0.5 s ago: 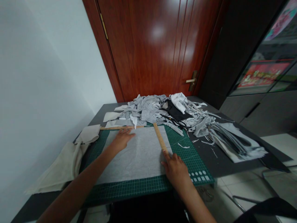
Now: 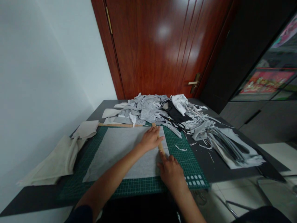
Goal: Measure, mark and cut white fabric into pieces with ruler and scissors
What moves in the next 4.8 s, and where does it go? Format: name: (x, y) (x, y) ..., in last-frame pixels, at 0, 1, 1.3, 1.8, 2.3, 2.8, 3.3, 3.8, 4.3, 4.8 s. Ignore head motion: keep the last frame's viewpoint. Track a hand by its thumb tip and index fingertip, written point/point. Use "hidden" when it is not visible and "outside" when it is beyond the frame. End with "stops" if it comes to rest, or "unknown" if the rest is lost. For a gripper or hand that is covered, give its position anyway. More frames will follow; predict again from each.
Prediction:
wooden ruler: (160, 145) (163, 148) (163, 148) (164, 150) (163, 150) (162, 154) (162, 154) stops
left hand: (161, 137)/(159, 129) (164, 141)/(159, 131) (164, 141)/(160, 131) (166, 143)/(160, 131) (165, 143)/(161, 133) (166, 145)/(163, 134) (167, 150)/(163, 134) stops
right hand: (161, 164)/(161, 152) (180, 160)/(176, 161) (173, 166)/(174, 167) (173, 167)/(172, 168) (171, 171)/(166, 161) (169, 177)/(164, 160) (166, 180)/(162, 158) (171, 182)/(164, 161) (173, 184)/(164, 162) (180, 189)/(178, 176)

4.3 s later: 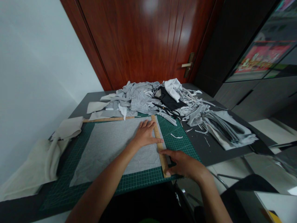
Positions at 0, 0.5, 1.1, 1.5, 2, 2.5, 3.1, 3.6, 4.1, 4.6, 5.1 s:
small pink tailor's chalk: hidden hidden hidden hidden hidden hidden (175, 160) (162, 116) (155, 114) (155, 116) (155, 117)
right hand: (170, 174)/(160, 153) (177, 179)/(175, 166) (177, 179)/(174, 166) (177, 180)/(174, 166) (176, 180)/(174, 166) (176, 180)/(173, 166) (174, 163)/(169, 162) (158, 120)/(158, 119) (153, 113)/(155, 114) (156, 116)/(154, 117) (156, 116)/(154, 117)

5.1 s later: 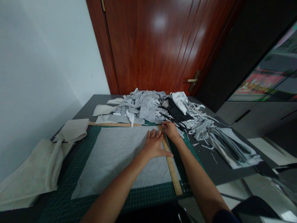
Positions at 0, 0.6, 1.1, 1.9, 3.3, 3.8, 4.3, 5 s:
wooden ruler: (168, 157) (168, 159) (169, 158) (170, 157) (167, 159) (169, 161) (165, 167) (159, 175)
left hand: (174, 156)/(164, 134) (173, 158)/(164, 134) (173, 156)/(165, 134) (174, 156)/(166, 133) (175, 155)/(165, 134) (177, 153)/(161, 141) (166, 138)/(159, 144) (157, 147)/(158, 142)
right hand: (164, 125)/(162, 126) (167, 136)/(165, 138) (172, 149)/(169, 151) (183, 180)/(180, 183) (182, 198)/(174, 186) unknown

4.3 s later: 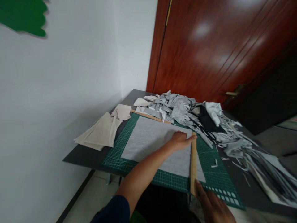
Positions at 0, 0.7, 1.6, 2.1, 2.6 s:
wooden ruler: (194, 161) (196, 160) (159, 143) (138, 141) (138, 143)
left hand: (197, 138)/(186, 143) (184, 144)/(186, 141) (164, 126)/(161, 124) (145, 128)/(142, 125) (162, 135)/(162, 134)

